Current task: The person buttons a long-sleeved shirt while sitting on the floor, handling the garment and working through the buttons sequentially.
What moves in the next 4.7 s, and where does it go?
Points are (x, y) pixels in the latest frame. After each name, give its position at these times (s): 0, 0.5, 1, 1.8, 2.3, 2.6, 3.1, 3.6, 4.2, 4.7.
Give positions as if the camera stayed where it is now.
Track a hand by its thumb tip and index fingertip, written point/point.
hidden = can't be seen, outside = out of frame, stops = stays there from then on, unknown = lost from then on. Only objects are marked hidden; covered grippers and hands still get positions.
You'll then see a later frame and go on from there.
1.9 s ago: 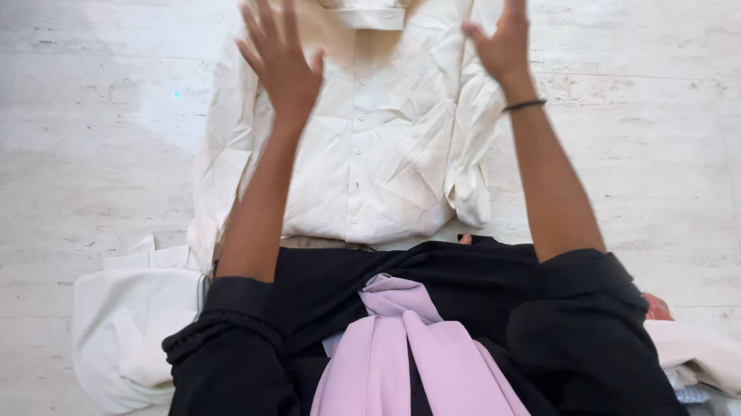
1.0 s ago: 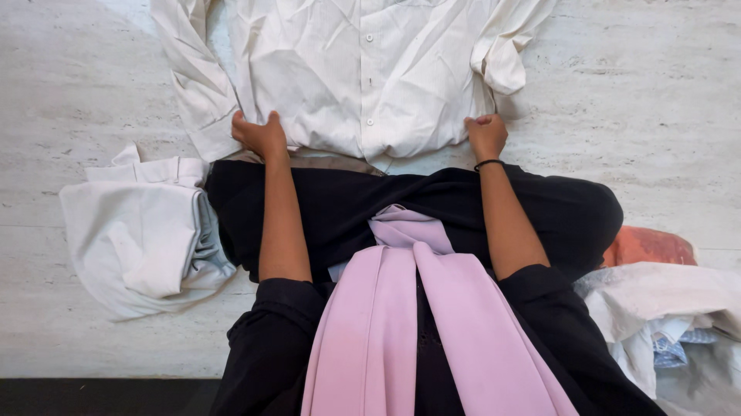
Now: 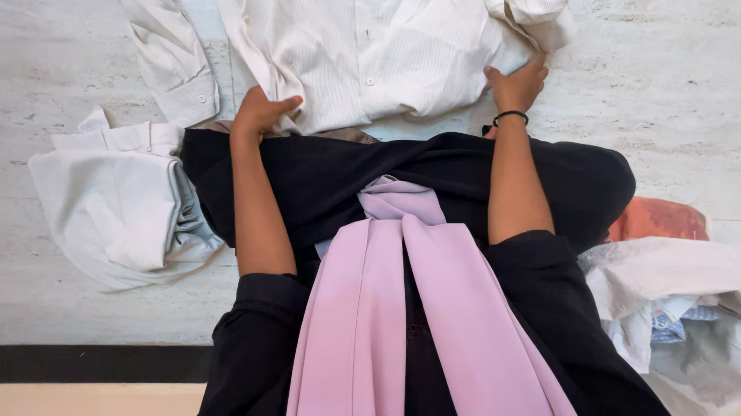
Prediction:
cream long-sleeved button-up shirt: (365, 40) (364, 27) (357, 47) (357, 37) (364, 41) (360, 1) outside outside outside outside
left hand: (289, 85)/(275, 81) (203, 78)/(210, 59) (239, 88)/(211, 61) (371, 94)/(360, 91) (373, 93)/(374, 93) (373, 89)/(368, 87) (374, 107)/(370, 102) (376, 110)/(377, 109) (377, 109)/(370, 105) (378, 111)/(374, 109)
right hand: (488, 71)/(537, 54) (533, 29)/(518, 10) (529, 67)/(542, 24) (381, 86)/(380, 78) (378, 94)/(382, 90) (379, 89)/(386, 90) (382, 105)/(387, 103) stops

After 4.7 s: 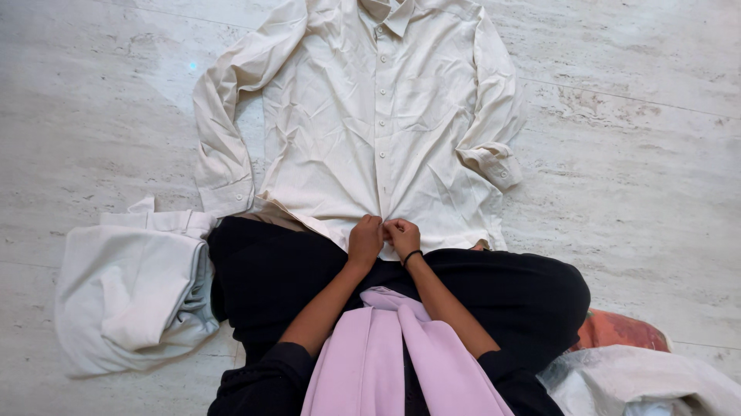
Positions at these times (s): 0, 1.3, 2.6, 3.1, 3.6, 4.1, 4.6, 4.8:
cream long-sleeved button-up shirt: (377, 116) (379, 125) (398, 145) stops
left hand: (382, 224)/(379, 222) (380, 201)/(376, 199) (403, 219)/(393, 217) (396, 218)/(388, 215) (387, 216)/(385, 211) (390, 218)/(386, 215) stops
right hand: (387, 222)/(384, 225) (393, 202)/(403, 186) (402, 217)/(400, 213) (395, 217)/(399, 216) (389, 221)/(390, 224) (392, 218)/(396, 216) stops

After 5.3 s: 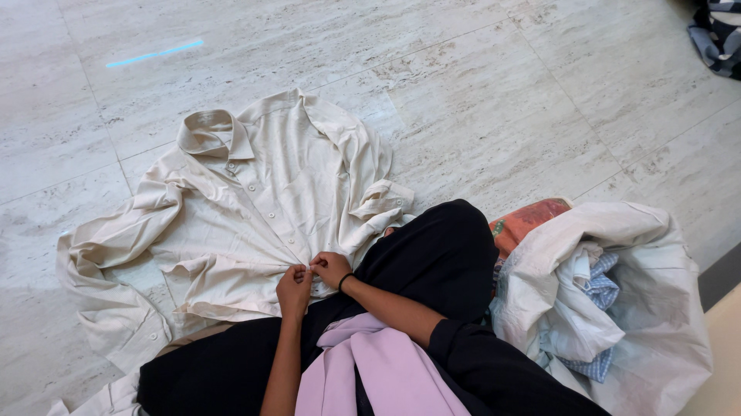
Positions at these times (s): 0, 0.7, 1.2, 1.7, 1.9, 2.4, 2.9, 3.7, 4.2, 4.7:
right hand: (312, 267)/(312, 264) (311, 267)/(315, 265) (310, 263)/(314, 267) (308, 267)/(311, 269) (307, 268)/(310, 269) (305, 271)/(304, 272) (306, 263)/(306, 268) (317, 265)/(316, 265) (318, 265)/(317, 267) (321, 255)/(320, 264)

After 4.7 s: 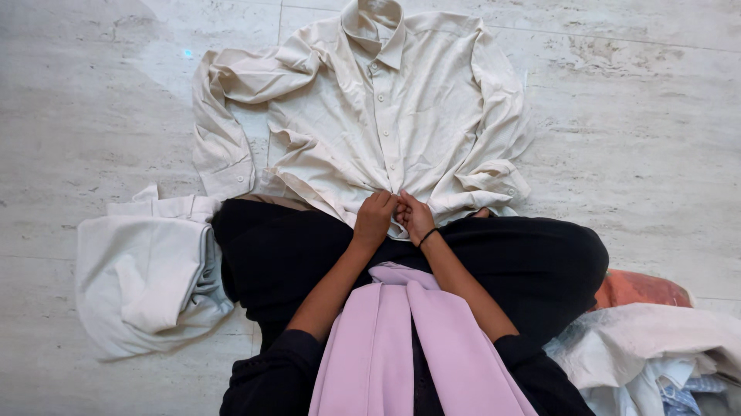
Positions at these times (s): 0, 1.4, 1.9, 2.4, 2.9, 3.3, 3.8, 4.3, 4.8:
left hand: (391, 209)/(394, 202) (384, 201)/(382, 199) (390, 207)/(389, 203) (383, 201)/(382, 195) (382, 204)/(382, 200) (381, 206)/(383, 200) (388, 202)/(389, 195) (380, 198)/(380, 188) (382, 197)/(380, 188)
right hand: (404, 194)/(397, 202) (387, 202)/(390, 204) (391, 202)/(389, 205) (385, 200)/(383, 203) (387, 201)/(387, 204) (388, 203)/(385, 204) (393, 191)/(391, 202) stops

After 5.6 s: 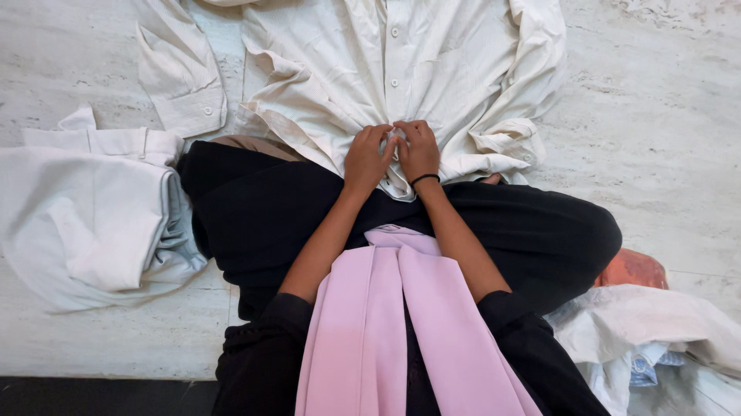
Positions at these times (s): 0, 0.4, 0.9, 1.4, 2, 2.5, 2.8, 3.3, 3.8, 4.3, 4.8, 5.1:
cream long-sleeved button-up shirt: (391, 69) (396, 74) (396, 75) (391, 59) (389, 68) (395, 75) (397, 67) (394, 65) (394, 68) (393, 81) (397, 85) (397, 86)
left hand: (394, 139)/(389, 126) (397, 139)/(389, 133) (398, 147)/(400, 141) (396, 145)/(393, 133) (392, 152)/(390, 147) (400, 169)/(404, 158) (394, 143)/(390, 137) (399, 122)/(385, 111) (396, 122)/(386, 124) (396, 136)/(394, 135) (400, 138)/(396, 139) (402, 138)/(398, 137)
right hand: (399, 139)/(397, 125) (398, 134)/(399, 132) (399, 137)/(392, 137) (404, 140)/(398, 138) (397, 144)/(394, 146) (409, 146)/(401, 152) (398, 147)/(402, 158) (392, 154)/(398, 152) (384, 172)/(393, 174) (402, 136)/(403, 130) (403, 136)/(406, 136) (408, 137)/(411, 137)

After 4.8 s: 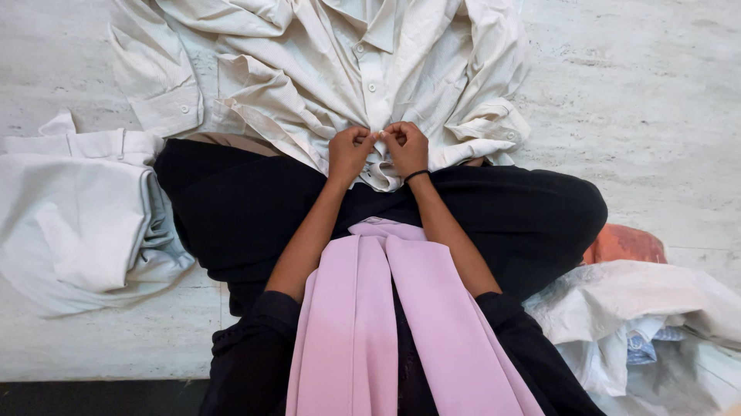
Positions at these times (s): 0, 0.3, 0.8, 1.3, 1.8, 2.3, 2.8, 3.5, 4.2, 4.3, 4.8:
cream long-sleeved button-up shirt: (370, 83) (370, 84) (372, 88) (368, 84) (364, 88) (365, 88) (367, 89) (365, 86) (369, 108) stops
left hand: (377, 135)/(373, 136) (377, 134)/(373, 133) (381, 140)/(382, 137) (368, 116)/(361, 118) (370, 124)/(366, 123) (371, 124)/(369, 122) (372, 127)/(371, 124) (375, 106)/(364, 95) (374, 145)/(369, 140) (374, 144)/(369, 139) (377, 150)/(369, 138)
right hand: (380, 133)/(383, 133) (385, 133)/(389, 133) (391, 128)/(384, 137) (368, 150)/(376, 153) (381, 125)/(380, 120) (378, 126)/(383, 126) (379, 128)/(383, 129) (379, 138)/(380, 141) (383, 147)/(383, 144) stops

